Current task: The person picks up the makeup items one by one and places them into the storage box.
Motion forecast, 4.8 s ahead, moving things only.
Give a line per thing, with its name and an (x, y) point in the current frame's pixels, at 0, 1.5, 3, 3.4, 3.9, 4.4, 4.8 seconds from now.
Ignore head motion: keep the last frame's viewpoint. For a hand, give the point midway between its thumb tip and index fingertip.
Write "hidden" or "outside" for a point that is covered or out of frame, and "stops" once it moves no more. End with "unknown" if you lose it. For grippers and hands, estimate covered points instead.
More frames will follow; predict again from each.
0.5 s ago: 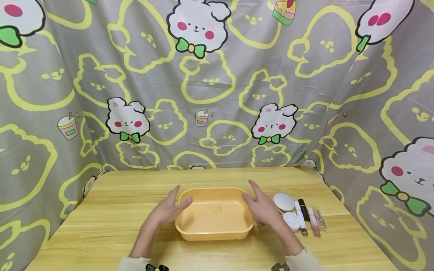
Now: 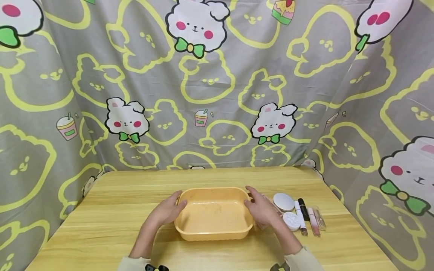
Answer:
right hand: (246, 194) (246, 200) (257, 190) (260, 194) (262, 199) (261, 208) (261, 212)

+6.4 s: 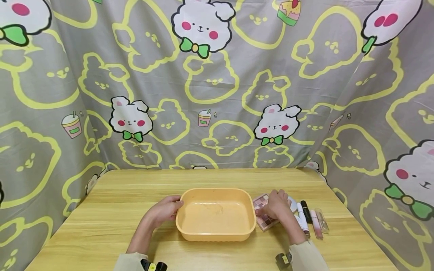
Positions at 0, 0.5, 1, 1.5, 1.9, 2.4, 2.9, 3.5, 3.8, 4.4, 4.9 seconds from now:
square pink eyeshadow palette: (266, 212) (266, 210) (266, 208) (266, 206) (266, 204) (266, 197) (267, 188) (259, 188) (250, 191) (235, 199) (226, 206)
right hand: (266, 207) (266, 203) (268, 199) (273, 195) (273, 191) (276, 184) (280, 177) (270, 177) (261, 179) (244, 187) (235, 194)

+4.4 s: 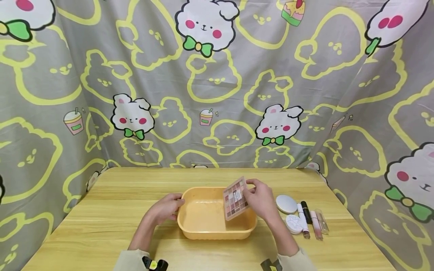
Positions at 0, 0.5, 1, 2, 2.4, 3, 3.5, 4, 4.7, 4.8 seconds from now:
square pink eyeshadow palette: (236, 199) (227, 206) (225, 208) (224, 209) (220, 209) (207, 211) (203, 212) (201, 214) stops
right hand: (245, 187) (236, 194) (234, 196) (232, 197) (228, 198) (219, 207) (216, 210) stops

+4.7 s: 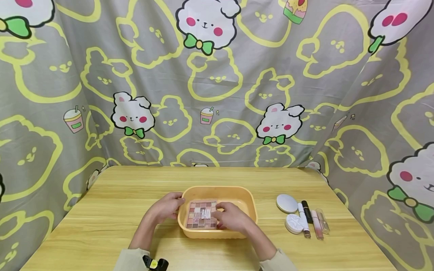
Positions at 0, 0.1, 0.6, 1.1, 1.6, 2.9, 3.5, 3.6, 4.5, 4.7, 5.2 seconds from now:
right hand: (213, 212) (214, 211) (215, 210) (218, 205) (228, 194) (250, 183) (260, 181) (263, 181) (277, 182) (279, 183) (283, 187)

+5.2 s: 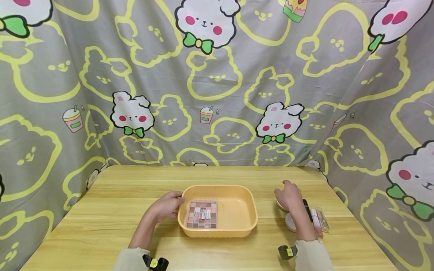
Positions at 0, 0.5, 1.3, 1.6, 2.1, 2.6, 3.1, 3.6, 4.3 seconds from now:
smooth white round compact: (285, 204) (285, 204) (286, 201) (282, 202) (275, 203) (275, 203) (275, 203) (275, 200) (274, 191)
right hand: (283, 186) (284, 192) (282, 205) (278, 201) (271, 202) (273, 204) (274, 206) (274, 204) (272, 192)

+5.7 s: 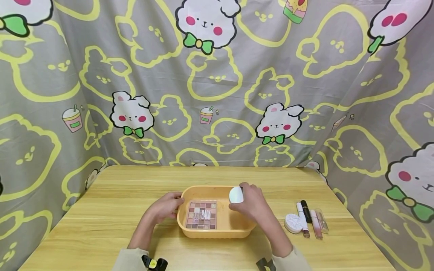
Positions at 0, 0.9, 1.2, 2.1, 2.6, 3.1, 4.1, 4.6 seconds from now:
smooth white round compact: (239, 196) (227, 211) (227, 214) (227, 218) stops
right hand: (237, 198) (224, 214) (224, 219) (226, 218) (230, 219) (229, 222) (228, 221) (237, 195)

